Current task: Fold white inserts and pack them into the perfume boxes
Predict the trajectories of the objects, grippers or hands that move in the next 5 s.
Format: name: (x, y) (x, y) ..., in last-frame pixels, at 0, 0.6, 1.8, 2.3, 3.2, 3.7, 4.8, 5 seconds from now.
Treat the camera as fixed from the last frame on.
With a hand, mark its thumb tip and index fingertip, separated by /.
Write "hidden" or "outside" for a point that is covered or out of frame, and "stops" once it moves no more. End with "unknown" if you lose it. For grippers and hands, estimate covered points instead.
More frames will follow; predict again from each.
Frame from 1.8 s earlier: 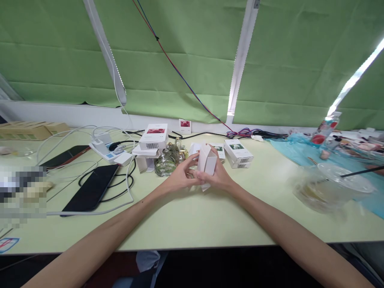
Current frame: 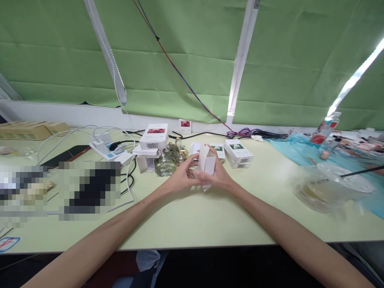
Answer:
white cardboard insert: (207, 164) (207, 162) (203, 160) (202, 160) (200, 159) (202, 157) stops
left hand: (206, 182)/(203, 155) (208, 178)/(201, 153) (206, 178)/(198, 154) (204, 177)/(196, 154) (202, 177)/(195, 154) (204, 175)/(196, 153) stops
right hand: (196, 172)/(203, 145) (200, 167)/(207, 144) (207, 160)/(205, 155) (206, 160)/(202, 154) (206, 160)/(200, 157) (203, 160)/(204, 153) stops

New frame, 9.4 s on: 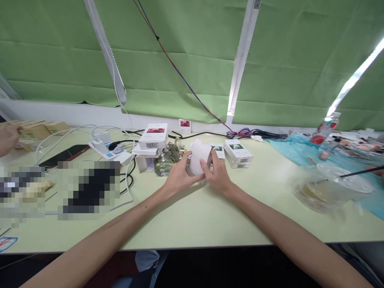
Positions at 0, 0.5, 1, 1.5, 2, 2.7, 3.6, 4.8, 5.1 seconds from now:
right hand: (202, 161)/(205, 159) (202, 161)/(206, 161) (202, 161)/(205, 160) (201, 163)/(204, 162) (200, 164)/(204, 164) (199, 165)/(204, 164) (200, 164)/(202, 160) (197, 167)/(202, 165) (197, 168)/(202, 164)

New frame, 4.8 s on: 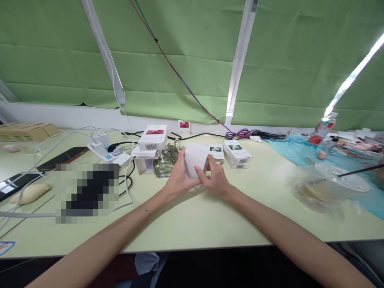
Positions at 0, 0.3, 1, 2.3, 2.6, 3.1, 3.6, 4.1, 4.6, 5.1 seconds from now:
white cardboard insert: (196, 161) (196, 161) (196, 161) (189, 157) (183, 153) (183, 156) (186, 157) stops
left hand: (204, 176)/(191, 149) (204, 176)/(190, 149) (204, 176)/(191, 150) (200, 166)/(182, 146) (197, 161)/(178, 143) (194, 158)/(179, 145) (196, 160)/(182, 146) (199, 161)/(185, 148) stops
right hand: (197, 169)/(202, 166) (196, 170)/(201, 165) (196, 169)/(203, 168) (198, 167)/(203, 147) (195, 170)/(198, 151) (187, 187)/(194, 153) (189, 180)/(194, 154) (189, 178)/(196, 153) (190, 177)/(200, 147) (190, 177)/(199, 146)

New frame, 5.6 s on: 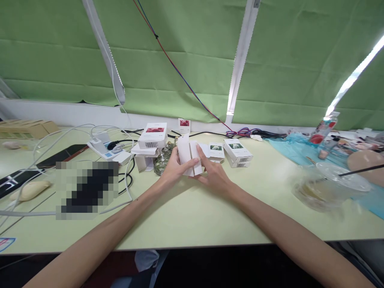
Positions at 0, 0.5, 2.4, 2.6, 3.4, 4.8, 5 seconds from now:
right hand: (191, 174)/(198, 145) (191, 173)/(198, 145) (190, 176)/(189, 151) stops

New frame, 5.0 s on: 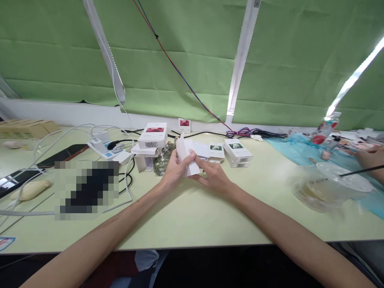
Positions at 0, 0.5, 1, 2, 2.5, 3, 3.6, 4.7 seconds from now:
white cardboard insert: (187, 157) (186, 156) (186, 156) (187, 156) (188, 156) (187, 156) (187, 156) (200, 166)
left hand: (195, 153)/(187, 148) (194, 153)/(185, 148) (194, 153)/(184, 147) (195, 153)/(186, 148) (195, 153)/(188, 147) (195, 153)/(187, 149) (195, 155)/(187, 148) (206, 172)/(200, 156)
right hand: (190, 175)/(191, 150) (189, 178)/(192, 150) (189, 178)/(196, 148) (191, 173)/(195, 149) (191, 173)/(194, 149) (190, 175)/(194, 149) (188, 179)/(197, 146) (201, 160)/(204, 145)

